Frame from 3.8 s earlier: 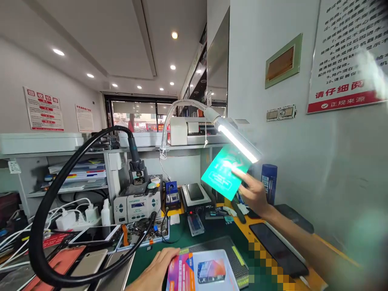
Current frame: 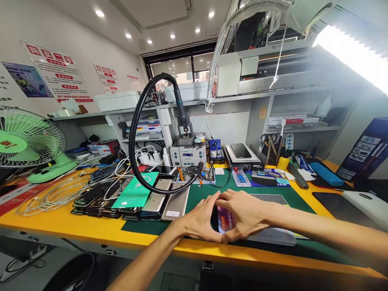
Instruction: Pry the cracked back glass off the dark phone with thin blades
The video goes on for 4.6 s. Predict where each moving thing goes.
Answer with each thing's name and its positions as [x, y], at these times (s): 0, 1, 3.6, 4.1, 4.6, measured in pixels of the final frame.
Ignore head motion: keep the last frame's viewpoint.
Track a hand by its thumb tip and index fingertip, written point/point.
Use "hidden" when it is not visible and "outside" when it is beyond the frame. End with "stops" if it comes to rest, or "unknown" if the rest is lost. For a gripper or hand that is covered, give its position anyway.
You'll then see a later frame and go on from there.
hinged metal screen box with colorful lid: [255, 229] [250, 221] hidden [271, 280] [285, 230]
left hand: [227, 247]/[223, 191] [226, 236]/[222, 192] unknown
right hand: [228, 239]/[217, 208] [304, 265]/[263, 205] unknown

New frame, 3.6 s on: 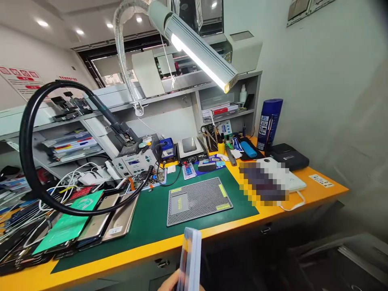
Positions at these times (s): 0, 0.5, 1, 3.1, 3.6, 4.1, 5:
hinged metal screen box with colorful lid: hidden [178, 259] [186, 214] [115, 181] [119, 184] [118, 186] [115, 186]

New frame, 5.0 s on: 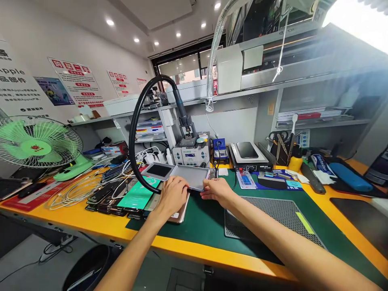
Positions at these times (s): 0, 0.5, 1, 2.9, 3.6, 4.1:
hinged metal screen box with colorful lid: [177, 174] [189, 186] [191, 190] [167, 238] [184, 192] [189, 195]
left hand: [185, 187]/[190, 188] [176, 190]/[181, 184] [169, 182]/[172, 179] [142, 266]/[137, 258] unknown
right hand: [200, 180]/[200, 184] [214, 206]/[218, 205] [217, 212]/[219, 215] [228, 211]/[228, 206] [210, 218]/[215, 224] [213, 224]/[219, 228]

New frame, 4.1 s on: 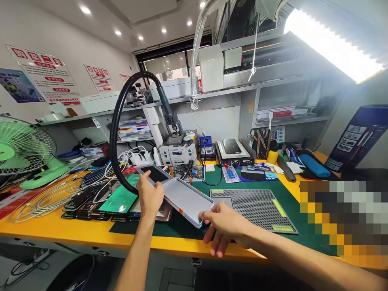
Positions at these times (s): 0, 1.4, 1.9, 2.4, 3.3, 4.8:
hinged metal screen box with colorful lid: [176, 192] [186, 210] [189, 212] [188, 209] [174, 187] [168, 173]
small dark SIM tray: hidden hidden hidden [203, 206] [177, 168] [177, 168]
left hand: [158, 181]/[151, 170] [185, 232]/[188, 227] [185, 233]/[187, 225] [186, 230]/[188, 223] [173, 203]/[173, 201] [159, 183]/[163, 178]
right hand: [199, 217]/[205, 220] [188, 185]/[192, 184] [193, 194]/[196, 195] [209, 201]/[210, 204] [215, 203]/[218, 210] [194, 188]/[194, 188]

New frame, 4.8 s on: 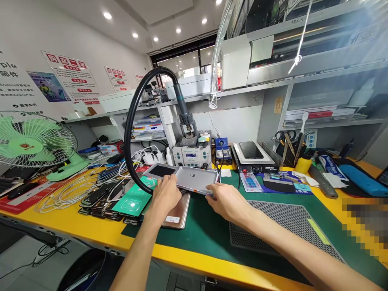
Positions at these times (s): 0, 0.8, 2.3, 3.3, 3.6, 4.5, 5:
green flat packet: [135, 197] [135, 197] [135, 197] [134, 202] [128, 203] [62, 213] [95, 203]
left hand: [172, 187]/[176, 181] [186, 182]/[196, 175] [198, 199]/[203, 193] [125, 220]/[132, 209] [112, 221]/[124, 210] [69, 218]/[67, 211] [90, 221]/[97, 210]
right hand: [211, 196]/[210, 196] [234, 203]/[231, 208] [254, 195]/[251, 195] [252, 197]/[249, 200] [251, 197]/[248, 200] [239, 199]/[239, 203] [211, 177]/[210, 181]

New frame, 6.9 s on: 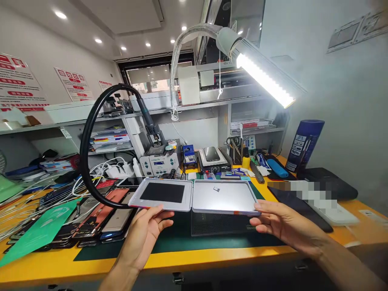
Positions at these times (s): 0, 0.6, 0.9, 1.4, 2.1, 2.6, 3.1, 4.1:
hinged metal screen box with colorful lid: [194, 196] [145, 246] [104, 243] [124, 224] [133, 222] [134, 222] [139, 218] [139, 218]
small dark SIM tray: [216, 190] [177, 220] [139, 228] [153, 214] [162, 209] stops
left hand: [163, 207]/[161, 207] [105, 281]/outside [53, 256]/[44, 265] [92, 225]/[88, 227] [100, 225]/[96, 241] [134, 245]/[137, 234] [150, 250]/[155, 238] [161, 234]/[162, 224]
right hand: [253, 207]/[255, 206] [211, 218]/[212, 221] [170, 236]/[173, 238] [174, 227]/[177, 231] [182, 230]/[183, 214] [190, 238]/[188, 240] [198, 239]/[191, 236] unknown

